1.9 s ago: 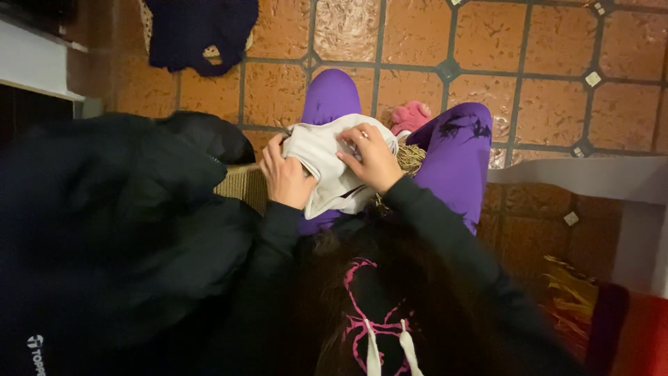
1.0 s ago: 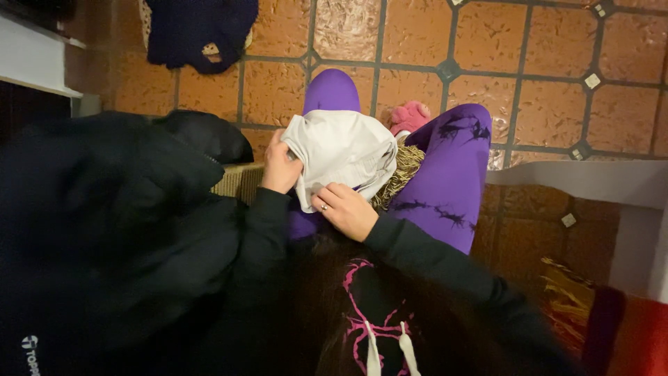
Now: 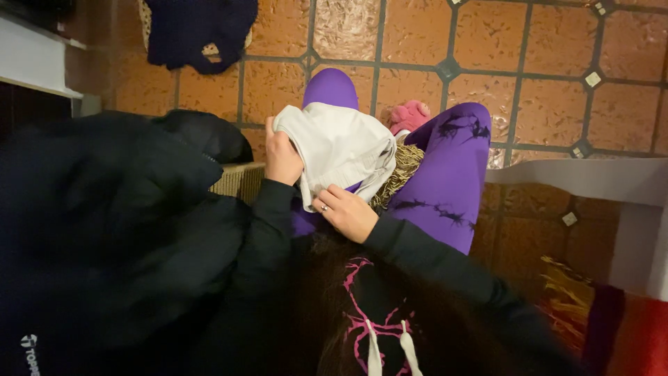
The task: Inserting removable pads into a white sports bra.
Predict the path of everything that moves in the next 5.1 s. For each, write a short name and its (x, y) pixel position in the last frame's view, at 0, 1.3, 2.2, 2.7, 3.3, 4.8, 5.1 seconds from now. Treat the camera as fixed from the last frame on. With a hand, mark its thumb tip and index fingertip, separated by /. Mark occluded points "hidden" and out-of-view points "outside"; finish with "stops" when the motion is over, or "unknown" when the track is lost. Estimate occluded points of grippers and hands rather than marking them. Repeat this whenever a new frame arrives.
white sports bra: (337, 148) (328, 154) (324, 152) (326, 147) (324, 150) (333, 147) (335, 147)
left hand: (308, 137)/(297, 123) (315, 148)/(291, 120) (310, 144)/(293, 120) (298, 154)/(296, 136) (312, 166)/(305, 139) (314, 152)/(300, 126) (320, 153)/(306, 129)
right hand: (326, 217)/(315, 204) (352, 139)/(351, 141) (342, 167)/(339, 157) (325, 178)/(328, 162) (336, 181)/(336, 161) (334, 189)/(323, 174) (341, 204)/(328, 185)

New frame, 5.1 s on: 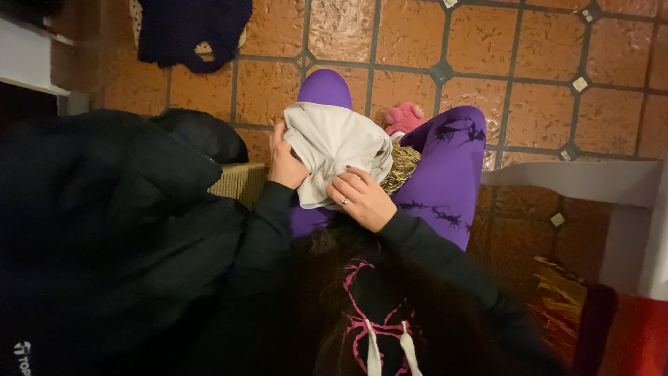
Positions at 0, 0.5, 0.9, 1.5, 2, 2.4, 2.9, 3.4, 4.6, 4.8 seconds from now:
white sports bra: (334, 146) (338, 148) (332, 157) (320, 157) (321, 157) (319, 158) (320, 155) (318, 160) (321, 156) (319, 154)
left hand: (318, 152)/(305, 128) (324, 158)/(307, 130) (321, 162)/(302, 128) (279, 159)/(278, 142) (290, 152)/(284, 145) (292, 162)/(287, 143) (282, 162)/(277, 145) (282, 164)/(283, 147) (317, 135)/(306, 116) (314, 136)/(303, 116)
right hand: (339, 203)/(327, 184) (344, 203)/(330, 188) (338, 141)/(350, 144) (336, 171)/(328, 141) (327, 131)/(337, 124) (332, 135)/(343, 136) (350, 137)/(357, 132) (319, 120)/(331, 86) (333, 140)/(346, 119) (336, 143)/(346, 122)

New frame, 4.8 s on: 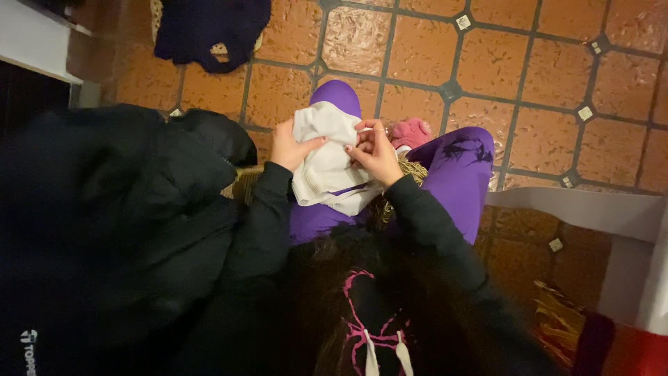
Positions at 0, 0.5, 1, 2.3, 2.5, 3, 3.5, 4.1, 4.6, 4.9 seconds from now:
white sports bra: (330, 159) (327, 158) (329, 149) (336, 148) (333, 145) (328, 155) (322, 154) (323, 156) (341, 152) (331, 147)
left hand: (326, 140)/(317, 120) (309, 134)/(297, 114) (282, 143)/(283, 136) (319, 128)/(309, 123) (300, 122)/(289, 124) (308, 131)/(295, 121) (307, 123)/(291, 92) (314, 123)/(306, 109) (290, 119)/(297, 121) (298, 143)/(287, 135)
right hand: (347, 149)/(359, 129) (341, 149)/(356, 136) (319, 176)/(317, 150) (342, 181)/(342, 155) (351, 171)/(345, 157) (343, 134)/(351, 118) (320, 138)/(323, 123) (320, 120)/(324, 115) (353, 110)/(360, 107) (338, 130)/(350, 124)

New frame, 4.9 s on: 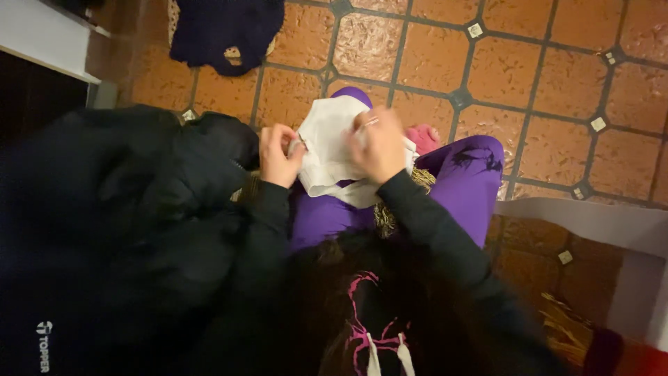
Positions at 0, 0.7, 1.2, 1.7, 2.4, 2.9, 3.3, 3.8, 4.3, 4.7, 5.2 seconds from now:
white sports bra: (336, 151) (355, 143) (356, 143) (356, 144) (347, 153) (349, 160) (352, 149) (358, 152) (358, 153) (361, 160) (355, 148)
left hand: (304, 147)/(293, 139) (306, 150)/(303, 137) (314, 153)/(313, 141) (313, 154)/(309, 128) (314, 152)/(310, 133) (317, 167)/(320, 149) (316, 159)/(318, 142) (323, 160)/(330, 147) (329, 138)/(336, 125) (339, 135)/(346, 129) (317, 130)/(314, 129)
right hand: (344, 135)/(356, 128) (307, 153)/(313, 145) (313, 166)/(313, 147) (321, 164)/(325, 158) (361, 116)/(362, 114) (355, 140)/(363, 135) (368, 111)/(366, 108) (371, 122)/(372, 112) (368, 133)/(368, 119) (369, 139)/(366, 127) (382, 121)/(384, 112)

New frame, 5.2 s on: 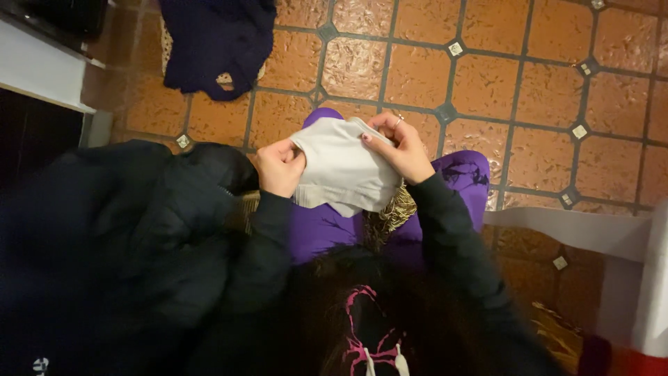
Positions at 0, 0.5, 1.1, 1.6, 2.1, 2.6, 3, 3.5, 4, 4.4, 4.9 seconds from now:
white sports bra: (342, 165) (340, 156) (312, 153) (311, 159) (317, 166) (325, 170) (314, 172) (325, 158) (325, 157) (328, 168) (330, 165)
left hand: (305, 149)/(302, 148) (299, 161)/(291, 146) (281, 162)/(272, 144) (284, 171)/(272, 153) (273, 162)/(270, 161) (292, 165)/(281, 162) (303, 150)/(282, 144) (287, 126)/(278, 92) (322, 167)/(319, 146) (314, 168)/(319, 145) (321, 172)/(322, 142)
right hand: (367, 139)/(368, 130) (360, 126)/(368, 117) (323, 163)/(315, 145) (343, 160)/(330, 151) (340, 135)/(342, 112) (341, 133)/(348, 123) (317, 173)/(324, 150) (314, 211)/(304, 199) (322, 195)/(321, 175) (336, 202)/(337, 175) (341, 198)/(327, 183)

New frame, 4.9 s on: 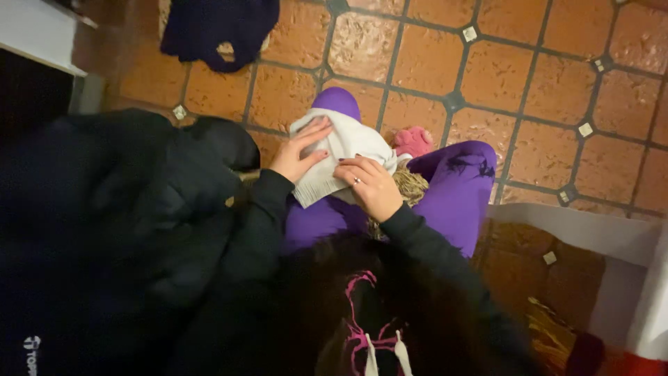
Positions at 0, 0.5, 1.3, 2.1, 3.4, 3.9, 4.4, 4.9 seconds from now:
white sports bra: (338, 153) (333, 157) (332, 151) (328, 166) (344, 173) (414, 179) (429, 229) (429, 205)
left hand: (327, 158)/(330, 128) (322, 156)/(312, 123) (302, 121)/(290, 110) (317, 165)/(300, 135) (364, 194)/(365, 166) (395, 186)/(404, 163) (420, 209)/(419, 184) (415, 176)/(415, 162)
right hand: (348, 186)/(335, 170) (341, 204)/(336, 186) (333, 204)/(319, 186) (328, 148)/(339, 134) (391, 186)/(404, 182) (481, 204)/(473, 188) (496, 238)/(514, 239) (470, 201)/(469, 187)

